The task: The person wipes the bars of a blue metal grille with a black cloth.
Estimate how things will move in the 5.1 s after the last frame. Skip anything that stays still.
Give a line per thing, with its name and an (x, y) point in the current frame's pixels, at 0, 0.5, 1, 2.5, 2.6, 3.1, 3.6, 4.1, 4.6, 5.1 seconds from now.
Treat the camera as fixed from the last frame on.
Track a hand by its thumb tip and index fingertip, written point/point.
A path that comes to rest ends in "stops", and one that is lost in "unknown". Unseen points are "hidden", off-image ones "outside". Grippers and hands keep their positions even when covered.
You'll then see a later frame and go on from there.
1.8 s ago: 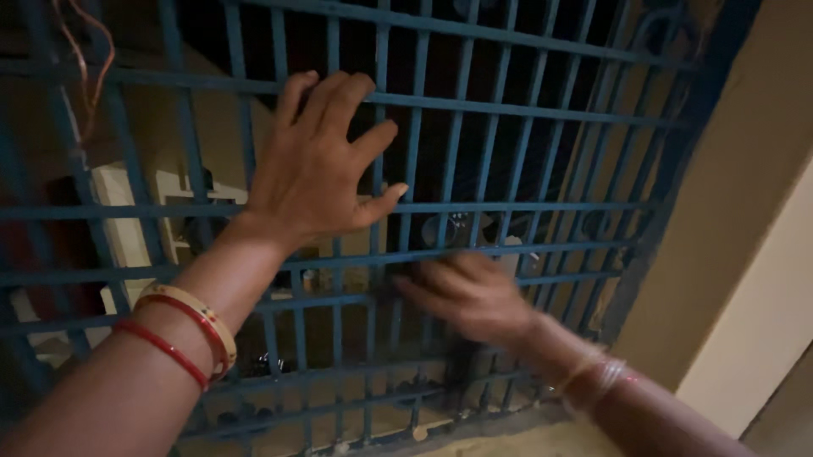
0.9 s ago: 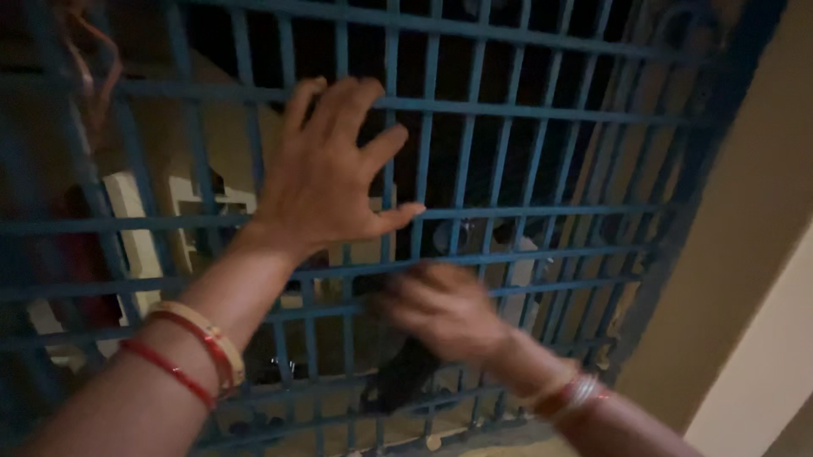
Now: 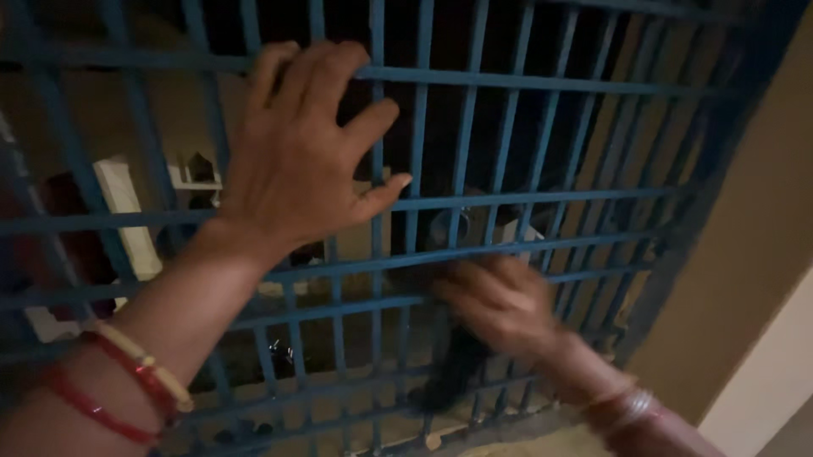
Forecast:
black cloth: (457, 353) (534, 391) (551, 384) (559, 391) (531, 377) (574, 385) (540, 378) (518, 352) (568, 317) (511, 339)
left hand: (402, 181)/(379, 116) (392, 164)/(379, 116) (394, 164)/(379, 119) (392, 160)/(380, 114) (388, 157)/(379, 114) (392, 161)/(379, 116) (389, 160)/(382, 112) (388, 157)/(382, 106) (390, 162)/(384, 113) (284, 213)/(272, 115)
right hand: (453, 295)/(443, 285) (536, 297)/(536, 275) (542, 287)/(534, 273) (554, 283)/(545, 268) (535, 289)/(528, 272) (578, 282)/(572, 269) (567, 299)/(565, 286) (557, 288)/(565, 271) (599, 296)/(599, 271) (525, 288)/(512, 266)

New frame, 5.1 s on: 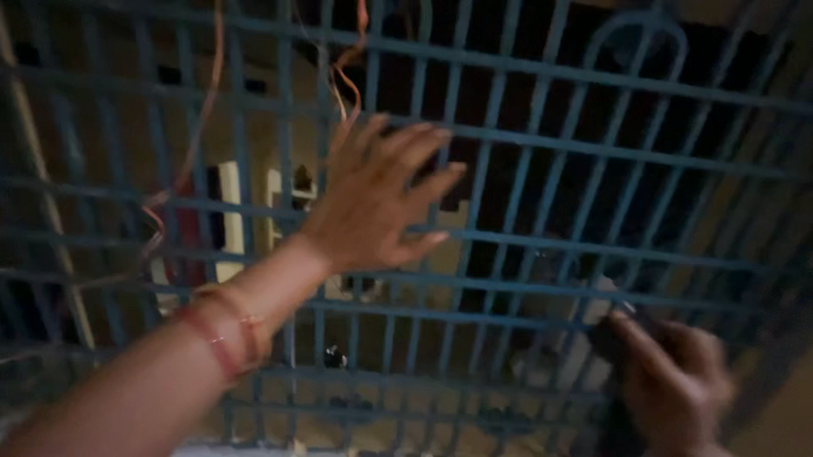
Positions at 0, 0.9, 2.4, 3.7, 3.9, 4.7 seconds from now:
black cloth: (612, 381) (544, 304) (467, 287) (556, 200) (487, 178) (578, 207)
left hand: (445, 234)/(456, 162) (358, 185)/(355, 123) (334, 165)/(337, 115) (349, 178)/(345, 120) (344, 176)/(337, 121) (365, 148)/(347, 96)
right hand: (631, 336)/(622, 313) (562, 285)/(535, 267) (468, 275)/(449, 226) (570, 159)/(566, 128) (478, 80)/(458, 53) (573, 46)/(557, 18)

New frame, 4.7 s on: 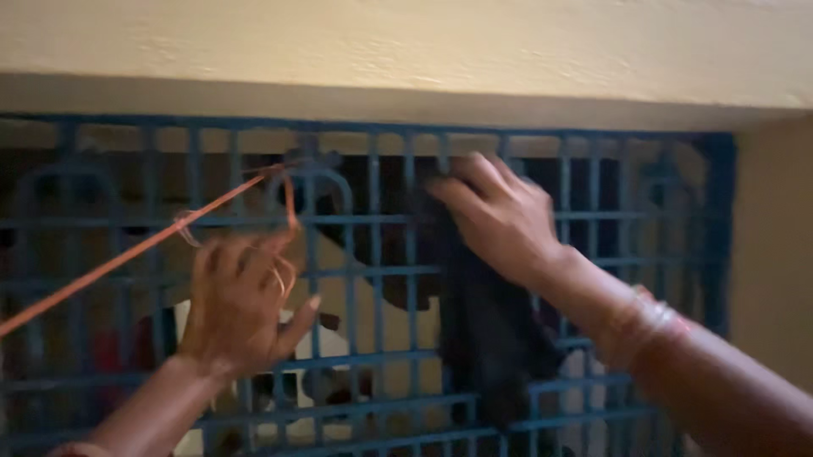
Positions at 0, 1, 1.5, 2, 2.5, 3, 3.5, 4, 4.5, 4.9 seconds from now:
black cloth: (489, 317) (469, 313) (430, 354) (377, 434) (356, 433) (354, 438) (333, 422) (398, 421) outside (419, 451)
left hand: (312, 295)/(293, 255) (355, 243)/(332, 201) (353, 262)/(335, 207) (350, 249)/(335, 216) (343, 237)/(336, 218) (349, 306)/(323, 236) (351, 290)/(324, 270) (349, 289)/(322, 273) (343, 286)/(325, 275) (351, 287)/(324, 278)
right hand: (455, 202)/(438, 188) (464, 226)/(475, 210) (437, 264)/(441, 259) (343, 361)/(335, 330) (331, 335)/(337, 304) (339, 422)/(323, 401) (342, 449)/(317, 438) (408, 448)/(388, 439) outside outside

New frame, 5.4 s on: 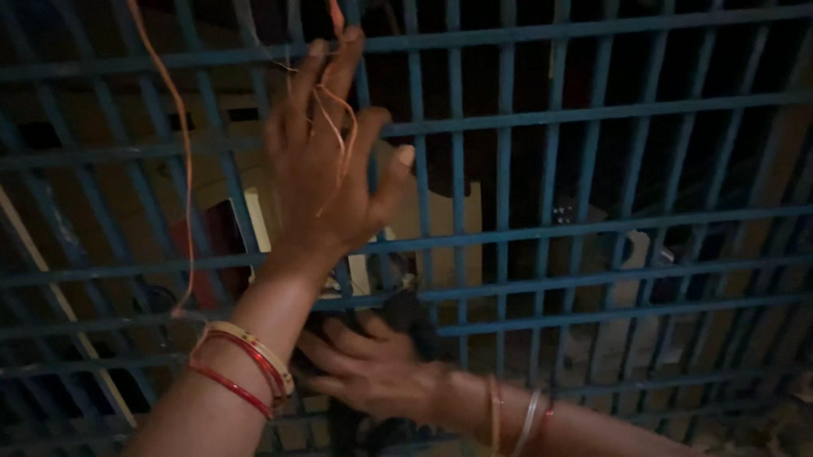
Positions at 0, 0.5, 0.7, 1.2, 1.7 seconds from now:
black cloth: (387, 343) (609, 346) (591, 324) (571, 301) (733, 290)
left hand: (407, 144)/(377, 132) (416, 153)/(375, 137) (428, 153)/(370, 135) (500, 213)/(462, 123) (507, 234)/(464, 158)
right hand: (334, 382)/(305, 370) (626, 341)/(602, 326) (583, 318)/(558, 301) (571, 300)/(544, 286) (766, 285)/(748, 270)

